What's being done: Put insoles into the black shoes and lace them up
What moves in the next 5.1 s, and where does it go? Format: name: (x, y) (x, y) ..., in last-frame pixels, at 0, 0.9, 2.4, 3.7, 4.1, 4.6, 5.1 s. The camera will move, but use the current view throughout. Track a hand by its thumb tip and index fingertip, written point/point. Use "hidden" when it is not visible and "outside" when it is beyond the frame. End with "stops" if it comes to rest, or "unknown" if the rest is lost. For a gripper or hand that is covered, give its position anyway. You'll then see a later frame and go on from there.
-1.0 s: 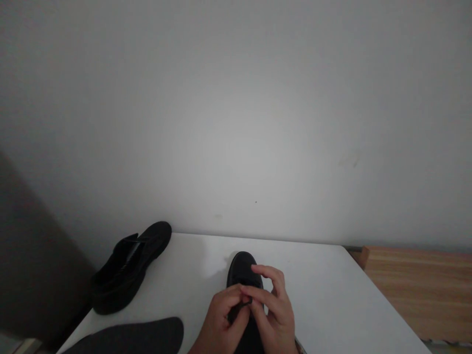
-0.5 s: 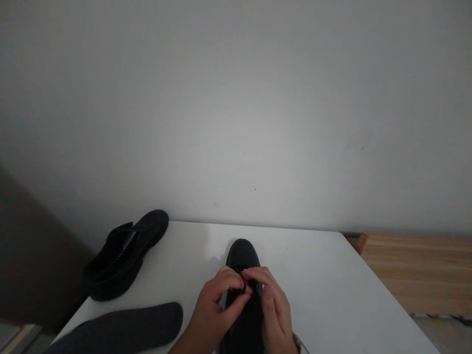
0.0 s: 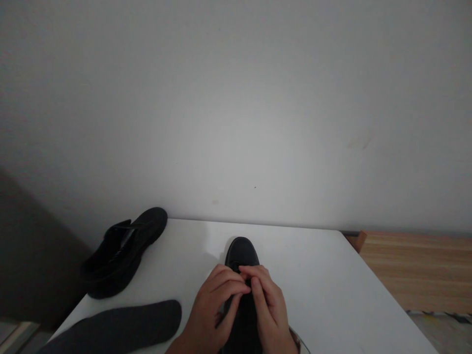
left hand: (239, 292)/(255, 294) (233, 284)/(244, 283) (239, 280)/(241, 276) (242, 284)/(246, 289) (241, 292)/(242, 297) (235, 287)/(245, 298) (233, 289)/(244, 310)
right hand: (254, 280)/(241, 271) (248, 282)/(242, 278) (250, 287)/(250, 293) (251, 288)/(253, 298) (252, 294)/(253, 303) (251, 281)/(242, 285) (248, 281)/(238, 280)

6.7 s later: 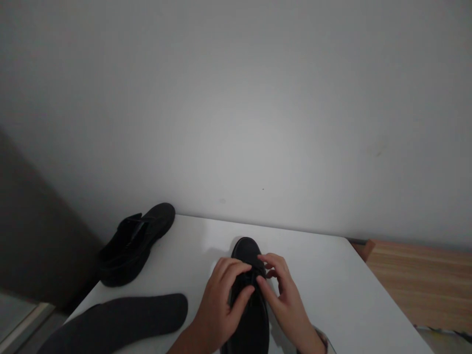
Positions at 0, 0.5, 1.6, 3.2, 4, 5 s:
black shoe with laces: (248, 299) (249, 300) (345, 279) stops
black shoe without laces: (135, 246) (135, 246) (135, 246) hidden (148, 251) (261, 277)
gray felt insole: (117, 322) (117, 322) (117, 322) (133, 324) (234, 279) (276, 285)
left hand: (248, 284)/(253, 273) (246, 280)/(252, 264) (245, 284)/(250, 260) unknown
right hand: (263, 277)/(260, 262) (259, 303)/(263, 266) (360, 264)/(351, 258) outside/(139, 325) (260, 265)/(245, 266) (275, 262)/(275, 255)

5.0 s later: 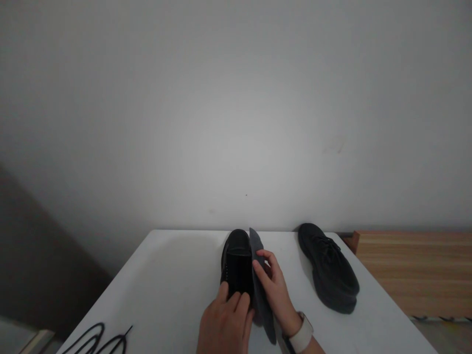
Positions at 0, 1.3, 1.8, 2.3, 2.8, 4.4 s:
black shoe without laces: (237, 276) (212, 281) (212, 281) (212, 281) (208, 285) (225, 284)
gray felt insole: (261, 285) (233, 262) (250, 263) (256, 272) (243, 285) (251, 314)
left hand: (244, 310)/(247, 313) (213, 260)/(217, 263) (237, 297)/(247, 277) (226, 298)/(227, 260) (205, 286)/(231, 259) (227, 279)/(235, 270)
right hand: (253, 262)/(257, 256) (260, 275)/(243, 264) (272, 266)/(274, 244) (254, 273)/(247, 267) (247, 294)/(239, 298) (273, 343)/(262, 326)

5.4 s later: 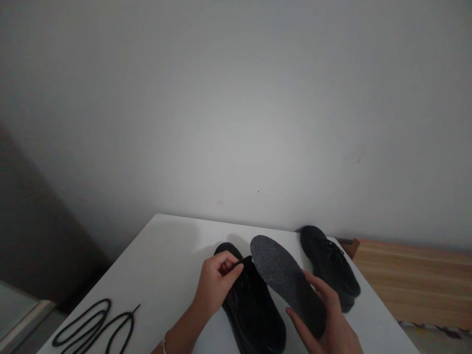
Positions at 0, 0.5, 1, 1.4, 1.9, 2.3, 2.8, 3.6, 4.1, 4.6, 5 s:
black shoe without laces: (249, 302) (248, 303) (245, 300) (241, 300) (245, 299) (245, 300) (244, 299) (243, 298) (239, 296) (244, 297) (243, 297)
gray felt insole: (288, 281) (277, 294) (264, 308) (250, 288) (263, 312) (259, 311) (256, 306) (251, 301) (246, 299) (252, 310) (251, 311)

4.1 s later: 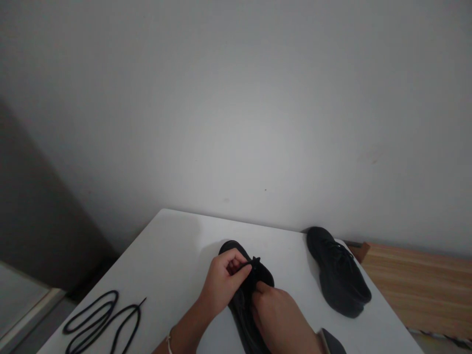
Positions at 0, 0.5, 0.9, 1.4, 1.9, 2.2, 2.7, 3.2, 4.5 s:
black shoe without laces: (246, 298) (251, 298) (253, 299) (256, 296) (249, 301) (247, 297) (251, 296) (252, 306) (254, 309)
gray felt insole: (251, 299) (257, 311) (255, 311) (254, 308) hidden hidden hidden hidden hidden
black shoelace: (103, 325) (103, 325) (103, 325) (103, 325) (103, 325) (103, 325) (103, 325) (103, 325) (137, 325)
left hand: (252, 266)/(247, 271) (251, 266)/(246, 271) (251, 266)/(245, 272) (250, 263)/(247, 269) (244, 258)/(247, 259) (246, 259)/(248, 260) (249, 257)/(250, 263) (242, 287)/(246, 297) (129, 316)/(135, 308)
right hand: (263, 303)/(252, 310) (268, 349)/(268, 336) (266, 339)/(270, 347) (249, 339)/outside (229, 332)/(221, 333) (224, 328)/(223, 303) (226, 338)/(225, 332) (254, 311)/(258, 273) (274, 304)/(261, 289)

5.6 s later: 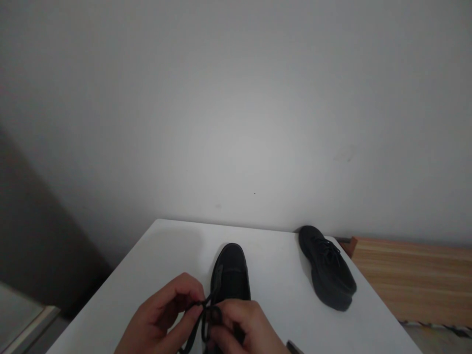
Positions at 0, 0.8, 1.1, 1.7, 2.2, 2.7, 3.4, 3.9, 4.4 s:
black shoe without laces: (231, 288) (231, 288) (231, 288) (234, 291) (234, 295) (234, 298) (234, 298) (235, 298) (231, 291)
black shoelace: (205, 320) (252, 283) (269, 283) (285, 283) (275, 289) (274, 294) (273, 298) (273, 300) (272, 308)
left hand: (198, 301)/(199, 308) (157, 254)/(156, 251) (241, 265)/(240, 267) (242, 252)/(246, 253) (240, 274)/(243, 272) (239, 273)/(244, 272) (240, 273)/(244, 271) (237, 272)/(244, 267) (222, 247)/(228, 250)
right hand: (213, 330)/(204, 326) (383, 283)/(375, 280) (287, 272)/(277, 264) (299, 232)/(290, 242) (270, 245)/(263, 251) (258, 256)/(254, 265) (253, 257)/(249, 261) (253, 258)/(249, 264) (247, 270)/(249, 274)

